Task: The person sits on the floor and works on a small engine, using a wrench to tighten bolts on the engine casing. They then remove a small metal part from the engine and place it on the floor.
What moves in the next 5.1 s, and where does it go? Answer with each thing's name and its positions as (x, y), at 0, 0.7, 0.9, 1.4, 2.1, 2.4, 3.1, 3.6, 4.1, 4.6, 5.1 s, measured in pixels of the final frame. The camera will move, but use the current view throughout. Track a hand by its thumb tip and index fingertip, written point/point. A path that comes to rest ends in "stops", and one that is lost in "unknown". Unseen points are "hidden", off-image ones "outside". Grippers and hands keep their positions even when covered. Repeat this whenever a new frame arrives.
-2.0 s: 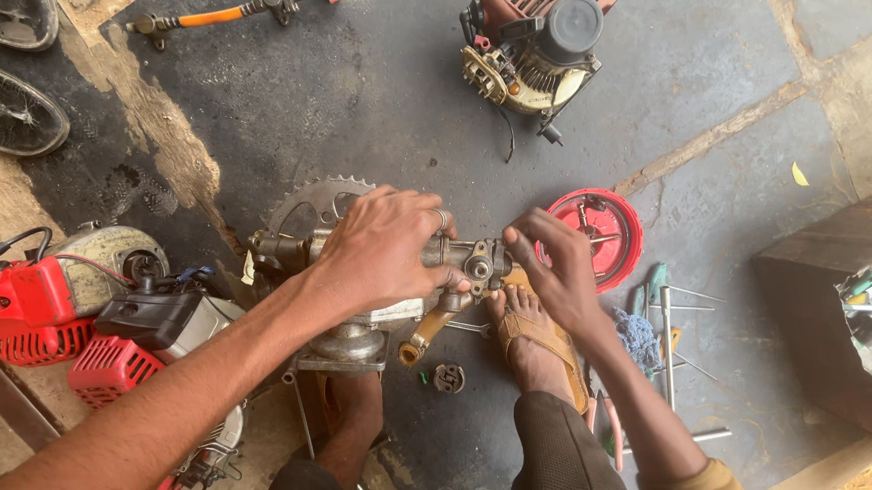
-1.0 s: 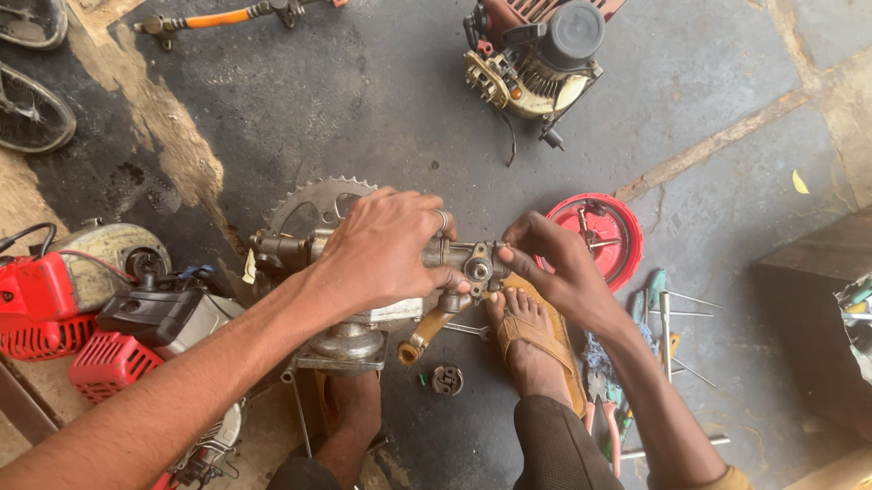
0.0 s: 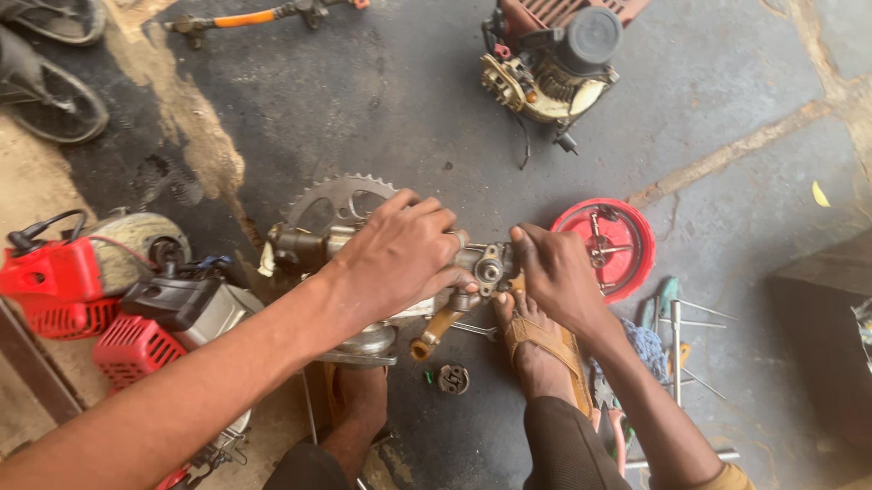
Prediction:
metal pump housing: (381, 279) (408, 265) (408, 266) (415, 266) (412, 266) (410, 261) (408, 258) (409, 264) (403, 260) (399, 259) (395, 258)
left hand: (466, 283)/(454, 248) (316, 322)/(310, 217) (323, 278)/(312, 219) (334, 257)/(349, 230) (331, 248)/(336, 231) (328, 238)/(336, 238) (326, 239)/(333, 238) (324, 270)/(337, 265) (312, 271)/(335, 273) (327, 285)/(334, 271) (324, 285)/(330, 267)
right hand: (518, 232)/(525, 255) (532, 244)/(524, 226) (502, 295)/(510, 230) (508, 262)/(508, 237) (508, 255)/(511, 234) (507, 239)/(512, 220) (503, 226)/(507, 209) (471, 184)/(484, 172) (466, 166)/(467, 157) (501, 133)/(471, 151) (629, 240)/(630, 223)

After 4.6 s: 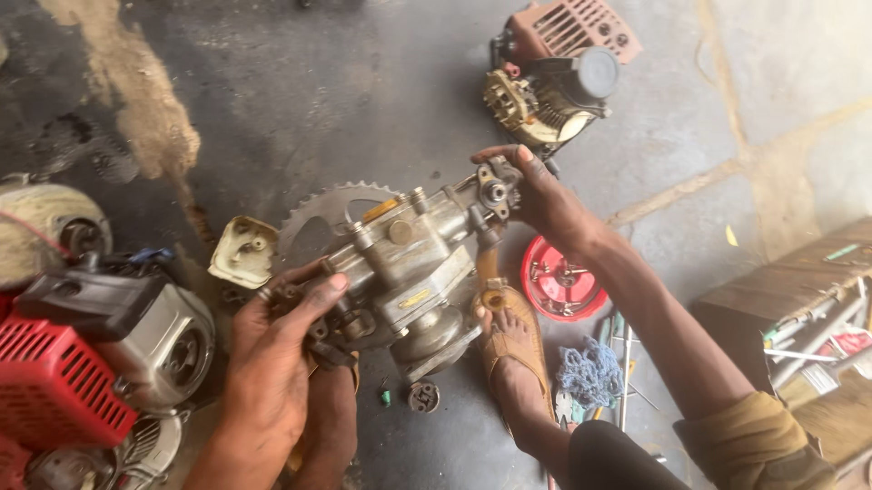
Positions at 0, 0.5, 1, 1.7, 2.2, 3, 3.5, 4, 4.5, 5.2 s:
metal pump housing: (406, 267) (407, 267) (408, 269) (401, 277) (393, 277) (370, 269) (365, 278) (369, 277) (383, 283) (396, 276)
left hand: (330, 291)/(331, 275) (325, 290)/(326, 271) (328, 293)/(326, 275) (338, 289)/(343, 268) (291, 276)/(353, 264) (303, 276)/(356, 284) (283, 286)/(354, 265) (314, 316)/(346, 269) (313, 303)/(335, 276) (283, 297)/(314, 275)
right hand: (522, 150)/(478, 164) (602, 264)/(602, 248) (565, 272)/(575, 265) (557, 274)/(566, 269) (592, 314)/(593, 276) (351, 338)/(298, 316) (316, 318)/(292, 290) (333, 308)/(319, 294) (620, 226)/(617, 203) (592, 234)/(593, 223)

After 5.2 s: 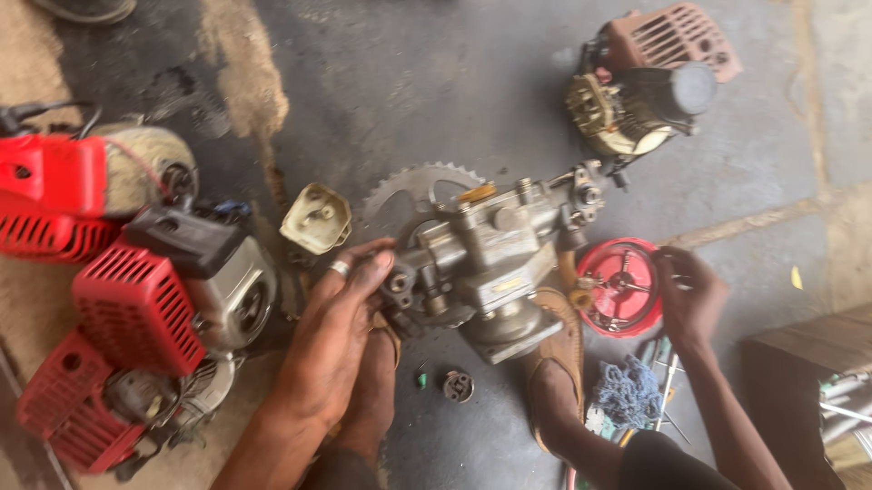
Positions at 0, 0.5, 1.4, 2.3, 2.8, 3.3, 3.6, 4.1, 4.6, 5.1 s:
metal pump housing: (496, 256) (478, 257) (485, 248) (488, 252) (493, 253) (498, 246) stops
left hand: (371, 261)/(394, 247) (320, 256)/(342, 227) (368, 309)/(361, 282) (378, 299)/(375, 265) (385, 289)/(382, 261) (383, 268)/(387, 245) (387, 280)/(391, 258) (387, 275)/(392, 254) (378, 287)/(372, 266) (362, 288)/(350, 265)
right hand: (658, 252)/(659, 241) (573, 312)/(548, 269) (427, 303)/(385, 239) (414, 286)/(386, 251) (421, 287)/(389, 247) (422, 279)/(392, 247) (420, 280)/(394, 246) (432, 267)/(395, 233) stops

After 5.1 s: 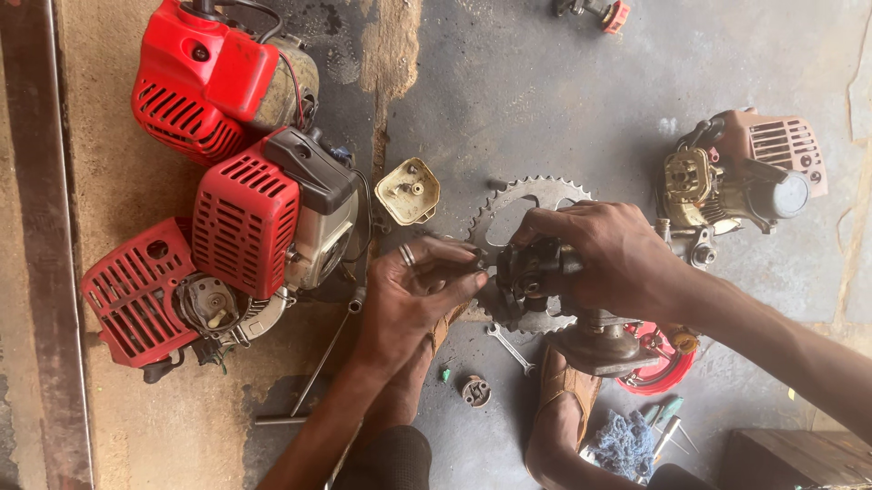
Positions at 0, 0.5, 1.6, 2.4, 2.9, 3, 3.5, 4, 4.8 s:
left hand: (477, 278)/(472, 254) (486, 283)/(489, 269) (491, 262)/(509, 251) (503, 312)/(494, 251) (519, 339)/(489, 261) (520, 340)/(493, 263) (525, 345)/(492, 261) (515, 326)/(489, 256) (501, 314)/(517, 296)
right hand: (541, 285)/(519, 238) (535, 289)/(518, 241) (544, 282)/(527, 243) (551, 278)/(523, 243) (538, 282)/(516, 234) (539, 281)/(515, 233) (542, 277)/(524, 240) (552, 279)/(522, 244) (535, 280)/(519, 263)

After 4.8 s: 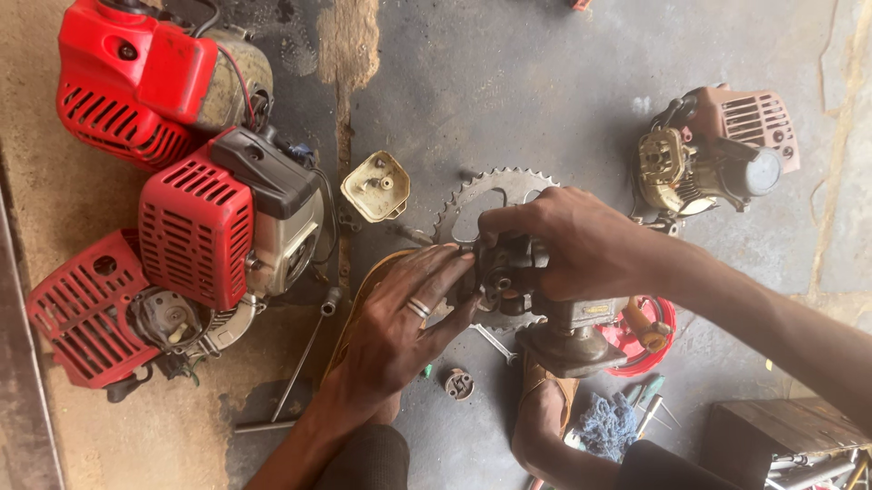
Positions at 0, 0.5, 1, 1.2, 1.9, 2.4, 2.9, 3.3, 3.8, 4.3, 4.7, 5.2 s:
left hand: (469, 312)/(483, 294) (461, 306)/(461, 244) (470, 307)/(460, 240) (465, 297)/(476, 247) (497, 309)/(482, 228) (515, 324)/(508, 237) (540, 335)/(527, 263) (529, 278)/(500, 233) (529, 289)/(495, 252) (534, 286)/(499, 253) (533, 283)/(506, 253) (531, 286)/(506, 248)
right hand: (502, 276)/(485, 259) (509, 279)/(482, 254) (511, 278)/(477, 247) (515, 278)/(489, 254) (517, 270)/(499, 244) (531, 239)/(510, 234) (528, 242)/(510, 231) (539, 243)/(512, 228) (536, 254)/(511, 239) (548, 261)/(509, 231) (520, 255)/(504, 237) (541, 281)/(508, 245)

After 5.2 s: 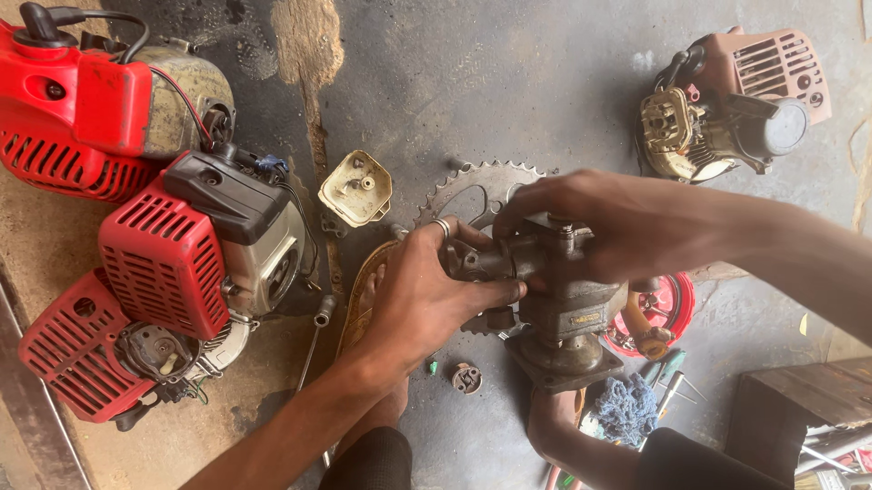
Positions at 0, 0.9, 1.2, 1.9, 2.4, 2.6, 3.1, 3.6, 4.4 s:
left hand: (515, 290)/(487, 248) (500, 266)/(492, 256) (504, 268)/(497, 257) (509, 266)/(501, 255) (462, 325)/(435, 245) (455, 328)/(431, 248) (452, 334)/(430, 250) (453, 325)/(433, 254) (439, 322)/(433, 258)
right hand: (522, 287)/(486, 247) (510, 299)/(502, 244) (515, 256)/(499, 238) (522, 224)/(484, 228) (493, 329)/(459, 233) (478, 331)/(452, 235) (480, 329)/(449, 242) (474, 327)/(444, 244) (458, 327)/(433, 242)

